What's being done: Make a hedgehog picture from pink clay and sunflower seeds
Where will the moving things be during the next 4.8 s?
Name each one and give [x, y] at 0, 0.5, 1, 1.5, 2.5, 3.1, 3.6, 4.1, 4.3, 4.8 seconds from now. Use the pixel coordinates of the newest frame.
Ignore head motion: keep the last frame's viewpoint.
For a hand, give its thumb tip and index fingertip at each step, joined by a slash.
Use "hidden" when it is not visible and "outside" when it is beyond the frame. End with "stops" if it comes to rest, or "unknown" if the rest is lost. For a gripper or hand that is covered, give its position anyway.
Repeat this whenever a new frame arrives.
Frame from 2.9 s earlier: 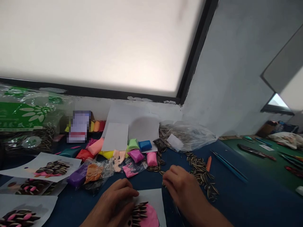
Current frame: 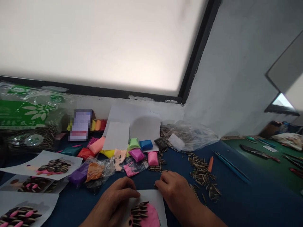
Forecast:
striped sunflower seed: hidden hidden [154, 197] [150, 205] [149, 205] hidden hidden [151, 206] stops
left hand: [130, 195]/[140, 198] [129, 195]/[140, 201] [139, 213]/[146, 193] [138, 209]/[146, 201] [137, 211]/[145, 206] [135, 206]/[146, 202] [137, 208]/[146, 206] [138, 210]/[148, 194] [132, 198]/[145, 189] [128, 192]/[143, 189]
right hand: [163, 184]/[159, 190] [162, 187]/[157, 190] [161, 195]/[154, 196] [155, 206]/[151, 210] [156, 205]/[155, 213] [156, 204]/[152, 211] [156, 206]/[154, 211] [162, 195]/[160, 201] [170, 180]/[168, 187] [167, 177]/[162, 175]

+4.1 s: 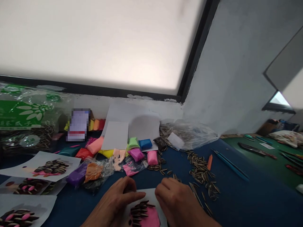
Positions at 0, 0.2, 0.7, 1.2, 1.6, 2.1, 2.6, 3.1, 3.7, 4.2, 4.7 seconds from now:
striped sunflower seed: hidden hidden hidden hidden hidden [156, 196] [153, 207] [152, 209] [150, 210] hidden hidden
left hand: [138, 210]/[148, 194] [131, 198]/[145, 188] [127, 192]/[142, 189] [129, 192]/[143, 193] [129, 195]/[142, 195] [128, 196]/[142, 196] stops
right hand: [162, 194]/[160, 201] [170, 179]/[167, 186] [167, 176]/[161, 174] [166, 180]/[163, 182] [166, 176]/[162, 180] [160, 194]/[154, 199] [160, 206]/[155, 213] [160, 208]/[157, 217] [158, 208]/[155, 215] [156, 205]/[155, 214] [156, 206]/[157, 217]

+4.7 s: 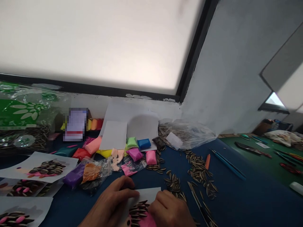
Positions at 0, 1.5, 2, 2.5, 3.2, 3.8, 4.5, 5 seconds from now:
striped sunflower seed: hidden hidden hidden hidden [150, 206] [148, 214] stops
right hand: [155, 205]/[155, 217] [175, 172]/[172, 172] [172, 173]/[167, 175] [168, 176]/[164, 179] [157, 204]/[150, 211] [155, 212]/[151, 220] [156, 211]/[153, 218] [162, 198]/[160, 206]

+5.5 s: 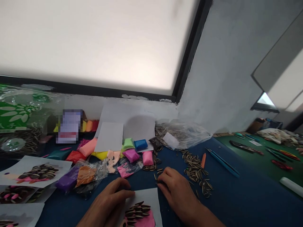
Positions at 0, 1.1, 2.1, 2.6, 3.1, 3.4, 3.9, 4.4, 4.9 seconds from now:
right hand: [161, 183]/[158, 186] [166, 200]/[161, 205] unknown

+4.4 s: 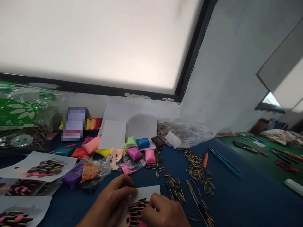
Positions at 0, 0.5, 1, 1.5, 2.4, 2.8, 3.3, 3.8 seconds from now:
striped sunflower seed: hidden hidden hidden hidden [154, 172] [150, 177] [149, 177] [146, 184]
left hand: [128, 193]/[138, 195] [126, 193]/[138, 193] [128, 193]/[140, 193] [131, 193]/[139, 193] [128, 191]/[137, 189] [127, 191]/[137, 189] [128, 190]/[138, 189] [130, 195]/[140, 194]
right hand: [146, 216]/[148, 219] [151, 208]/[152, 215] [170, 170]/[166, 175] [165, 169]/[162, 173] [160, 174]/[154, 176] [155, 176]/[148, 180] [156, 175]/[146, 176] [153, 182]/[144, 186]

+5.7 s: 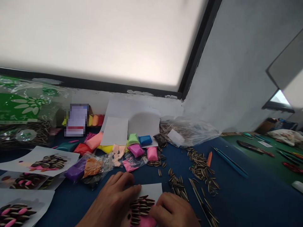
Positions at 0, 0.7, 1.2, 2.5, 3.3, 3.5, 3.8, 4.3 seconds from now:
left hand: [136, 195]/[143, 192] [133, 196]/[143, 191] [137, 202]/[142, 193] [133, 192]/[142, 190] [133, 194]/[142, 189] [133, 193]/[142, 189] [135, 194]/[142, 190] [134, 195]/[143, 189]
right hand: [153, 210]/[155, 220] [151, 208]/[156, 217] [169, 198]/[166, 210] [163, 169]/[161, 174] [167, 204]/[159, 207] [164, 205]/[158, 211] [161, 204]/[157, 210] [161, 205]/[157, 210]

